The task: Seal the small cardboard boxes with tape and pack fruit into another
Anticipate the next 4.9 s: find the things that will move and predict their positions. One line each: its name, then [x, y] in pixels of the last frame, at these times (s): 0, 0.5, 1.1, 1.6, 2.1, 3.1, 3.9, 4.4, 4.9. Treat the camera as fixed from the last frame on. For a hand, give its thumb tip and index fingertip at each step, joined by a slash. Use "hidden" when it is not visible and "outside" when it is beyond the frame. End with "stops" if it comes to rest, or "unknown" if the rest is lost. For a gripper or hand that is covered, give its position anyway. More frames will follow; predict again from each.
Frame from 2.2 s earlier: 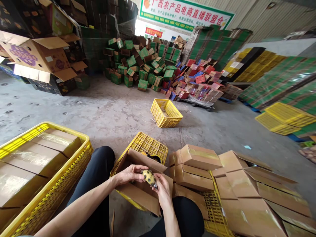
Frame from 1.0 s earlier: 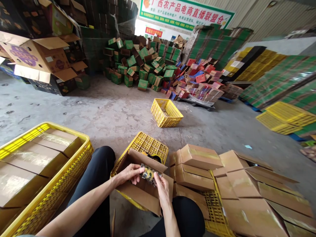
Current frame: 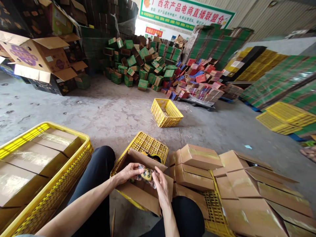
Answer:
left hand: [145, 170]/[146, 169] [143, 167]/[143, 171] [143, 168]/[147, 163] [145, 174]/[148, 170] [144, 169]/[145, 166] [145, 169]/[142, 173] [143, 166]/[145, 159] [144, 171]/[146, 165] [144, 168]/[142, 176]
right hand: [154, 172]/[154, 167] [147, 178]/[149, 168] [150, 174]/[148, 172] [154, 172]/[149, 171] [150, 175]/[150, 168] [153, 172]/[149, 173] [154, 172]/[151, 176] [160, 170]/[154, 167] [154, 172]/[150, 171]

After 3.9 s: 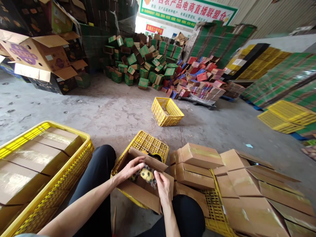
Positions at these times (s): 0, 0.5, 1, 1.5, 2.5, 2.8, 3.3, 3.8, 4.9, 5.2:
left hand: [144, 165]/[146, 158] [145, 170]/[147, 164] [145, 167]/[143, 175] [146, 171]/[149, 170] [145, 172]/[147, 164] [144, 172]/[146, 163] [144, 173]/[146, 156] [144, 166]/[146, 161] [145, 171]/[147, 163] [143, 175]/[146, 165]
right hand: [155, 171]/[152, 175] [161, 169]/[155, 166] [155, 171]/[151, 170] [155, 171]/[151, 170] [158, 169]/[160, 162] [153, 173]/[157, 162] [155, 173]/[157, 163] [155, 172]/[155, 165] [156, 173]/[155, 170] [152, 175]/[152, 177]

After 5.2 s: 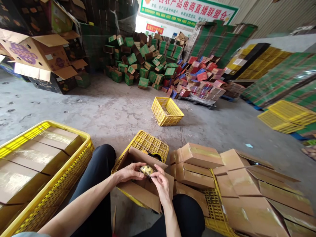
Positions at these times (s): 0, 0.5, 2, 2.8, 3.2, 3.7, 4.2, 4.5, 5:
left hand: [143, 175]/[146, 164] [143, 169]/[144, 161] [141, 160]/[145, 164] [144, 171]/[145, 162] [144, 172]/[148, 164] [144, 169]/[146, 166] stops
right hand: [152, 175]/[152, 177] [158, 171]/[158, 163] [151, 176]/[148, 174] [150, 174]/[151, 167] [151, 173]/[150, 171] [154, 171]/[154, 164] [153, 172]/[153, 170] [152, 173]/[152, 172] [152, 173]/[153, 169]

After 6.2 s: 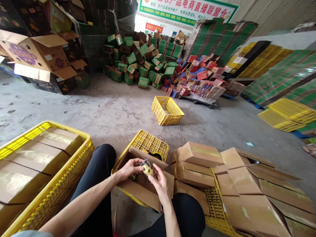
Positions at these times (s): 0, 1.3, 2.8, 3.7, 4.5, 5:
right hand: [149, 174]/[153, 164] [151, 172]/[152, 165] [152, 172]/[151, 166] [151, 172]/[151, 166] [153, 171]/[150, 168] [155, 170]/[151, 169]

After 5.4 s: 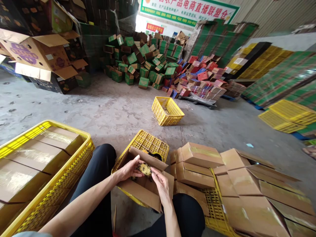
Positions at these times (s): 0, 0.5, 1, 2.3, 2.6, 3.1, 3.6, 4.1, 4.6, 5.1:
left hand: [141, 157]/[145, 164] [144, 171]/[144, 167] [144, 167]/[145, 161] [146, 171]/[148, 170] [146, 173]/[149, 167] [145, 168]/[148, 172] [145, 175]/[150, 166] [144, 165]/[146, 169] [143, 163]/[145, 167] [145, 171]/[148, 162]
right hand: [152, 173]/[150, 167] [157, 171]/[155, 165] [153, 172]/[154, 164] [153, 172]/[152, 172] [157, 171]/[156, 172] [153, 173]/[153, 166] [157, 170]/[155, 170] [152, 171]/[150, 169] [152, 172]/[151, 167] [156, 169]/[152, 170]

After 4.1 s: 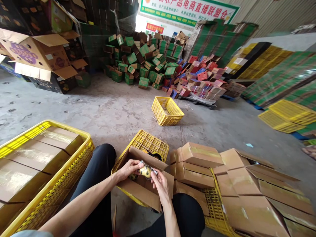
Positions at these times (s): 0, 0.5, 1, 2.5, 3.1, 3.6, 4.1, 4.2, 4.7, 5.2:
plastic-wrapped yellow spotted fruit: [146, 171] [146, 171] [149, 172] [155, 173] [150, 183] hidden hidden hidden hidden hidden
plastic-wrapped yellow-green fruit: [133, 176] [133, 176] [133, 176] [133, 176] [133, 176] [132, 174] [134, 174] [137, 173] [144, 172] [145, 168]
left hand: [144, 165]/[146, 169] [143, 162]/[145, 167] [145, 171]/[148, 162] [142, 160]/[144, 162] [139, 154]/[140, 157] [139, 153]/[140, 157] [140, 154]/[140, 158] [140, 154]/[140, 158] [143, 164]/[143, 169] [142, 159]/[143, 164]
right hand: [152, 171]/[150, 169] [152, 172]/[151, 167] [156, 169]/[152, 170] [161, 169]/[157, 170] [155, 182]/[149, 180] [134, 177]/[132, 169] [137, 173]/[134, 172] [141, 171]/[138, 170] [150, 169]/[148, 167] [153, 167]/[152, 165]

